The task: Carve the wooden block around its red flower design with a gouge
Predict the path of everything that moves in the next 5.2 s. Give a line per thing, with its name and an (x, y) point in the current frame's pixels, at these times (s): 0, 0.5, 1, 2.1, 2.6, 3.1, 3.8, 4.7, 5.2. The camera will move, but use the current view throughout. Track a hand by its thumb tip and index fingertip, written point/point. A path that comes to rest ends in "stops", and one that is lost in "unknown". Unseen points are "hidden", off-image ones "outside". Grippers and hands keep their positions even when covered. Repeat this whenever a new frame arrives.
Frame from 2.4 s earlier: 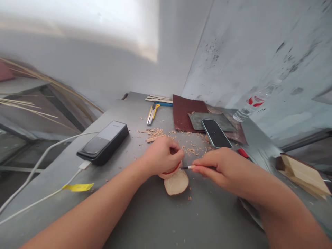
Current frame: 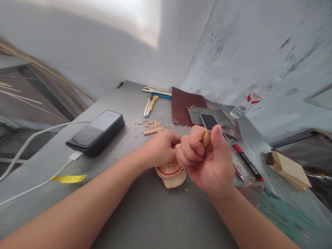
wooden block with red flower design: (169, 169) (168, 169) (169, 170) (169, 169) (171, 168) (173, 164) (176, 163) (179, 157) (180, 162)
wooden-handled gouge: (204, 140) (202, 154) (209, 155) (197, 144) (220, 142) (213, 147) hidden (217, 148) (214, 153)
left hand: (178, 151)/(174, 153) (179, 155)/(173, 154) (182, 154)/(173, 156) (179, 153)/(171, 156) (185, 151)/(177, 158) (186, 147)/(186, 143) (178, 164)/(183, 148) (179, 175)/(198, 152) (190, 142)/(203, 144)
right hand: (224, 120)/(205, 156) (219, 140)/(200, 170) (225, 147)/(199, 168) (208, 128)/(197, 159) (241, 119)/(221, 156) (225, 134)/(210, 162) (209, 131)/(201, 161) (226, 132)/(215, 162) (218, 140)/(209, 168)

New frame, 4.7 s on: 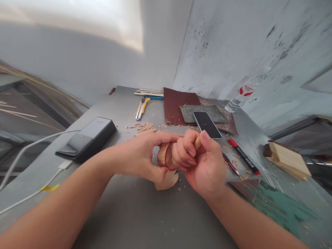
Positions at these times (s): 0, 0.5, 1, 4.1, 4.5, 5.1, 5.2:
wooden block with red flower design: (165, 156) (165, 161) (166, 168) hidden (165, 160) (164, 155) (162, 155)
wooden-handled gouge: (197, 144) (193, 149) hidden hidden (187, 176) (190, 154) (183, 156)
left hand: (166, 174)/(186, 150) (174, 141)/(189, 141) (180, 140)/(193, 151) unknown
right hand: (203, 127)/(196, 158) (194, 136)/(191, 165) (198, 146)/(202, 184) unknown

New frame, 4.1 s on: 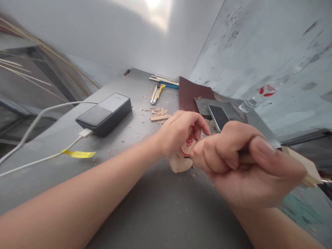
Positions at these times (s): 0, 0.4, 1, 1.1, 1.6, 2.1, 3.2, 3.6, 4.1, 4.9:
wooden block with red flower design: hidden (187, 145) (186, 139) (185, 140) (187, 144) (184, 148) (188, 114) (184, 121) (179, 122) (183, 114)
wooden-handled gouge: hidden (243, 151) (237, 134) (224, 137) (218, 144) (208, 152) (212, 133) (197, 129) (196, 132) (201, 125)

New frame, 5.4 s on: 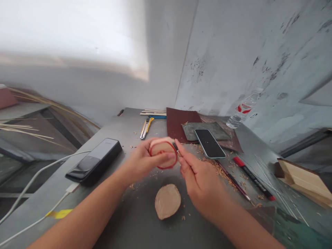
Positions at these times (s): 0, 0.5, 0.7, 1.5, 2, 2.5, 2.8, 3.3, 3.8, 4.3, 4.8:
wooden block with red flower design: (163, 153) (156, 150) (156, 153) (153, 156) (153, 159) (155, 157) stops
wooden-handled gouge: (179, 156) (177, 158) (177, 165) (172, 172) (169, 173) (167, 172) (167, 172) (170, 171) (171, 168) (173, 164) (170, 168)
left hand: (177, 154)/(173, 150) (164, 136)/(165, 146) (160, 130)/(164, 148) (155, 128)/(158, 149) (158, 134)/(153, 150) (154, 137)/(151, 150) (150, 136)/(148, 150) (147, 134)/(144, 152) stops
right hand: (180, 158)/(174, 142) (179, 161)/(169, 146) (174, 164)/(165, 148) (171, 172)/(159, 153) (169, 176)/(156, 159) (164, 175)/(155, 160) (163, 173)/(154, 160) (165, 168)/(161, 158) (169, 170)/(169, 183) (173, 170)/(168, 174) (167, 166)/(167, 178)

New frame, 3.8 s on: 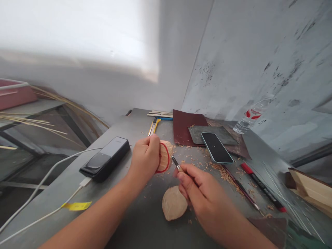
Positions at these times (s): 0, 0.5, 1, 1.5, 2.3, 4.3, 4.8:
wooden block with red flower design: (163, 157) (164, 156) (164, 157) (164, 157) (163, 158) hidden (165, 174)
wooden-handled gouge: (181, 171) (181, 166) (180, 171) (180, 171) (179, 172) (190, 168) (189, 173)
right hand: (178, 172)/(178, 185) (182, 172)/(176, 176) (177, 169)/(176, 181) (178, 167)/(175, 179) (177, 170)/(171, 179) (187, 167)/(183, 181) (184, 172)/(187, 191)

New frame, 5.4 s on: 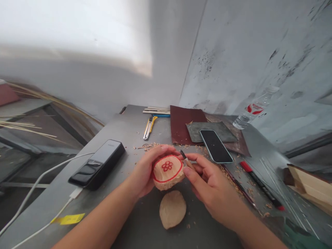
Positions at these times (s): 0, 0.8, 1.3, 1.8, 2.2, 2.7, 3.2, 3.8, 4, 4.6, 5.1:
wooden block with red flower design: (168, 171) (164, 168) (162, 170) (161, 164) (162, 163) (164, 160) (168, 161) (166, 162) (171, 160) (171, 164) (167, 182)
wooden-handled gouge: (189, 165) (183, 175) (176, 184) (179, 184) (180, 183) (176, 178) (177, 176) (189, 169) (194, 164) (193, 163) (196, 165)
left hand: (171, 146)/(175, 151) (168, 141)/(181, 159) (169, 142)/(176, 167) (167, 143)/(173, 163) (166, 144)/(176, 159) (167, 142)/(174, 158) (171, 142)/(172, 164) (169, 147)/(178, 161) (168, 141)/(181, 153) (174, 147)/(181, 166) (182, 160)/(170, 171)
right hand: (182, 165)/(178, 158) (177, 177)/(173, 186) (177, 188)/(166, 179) (177, 186)/(165, 176) (177, 183)/(166, 175) (178, 183)/(166, 167) (180, 181)/(170, 173) (185, 172)/(178, 153) (187, 165)/(182, 153) (188, 165)/(183, 160) (186, 165)/(187, 152)

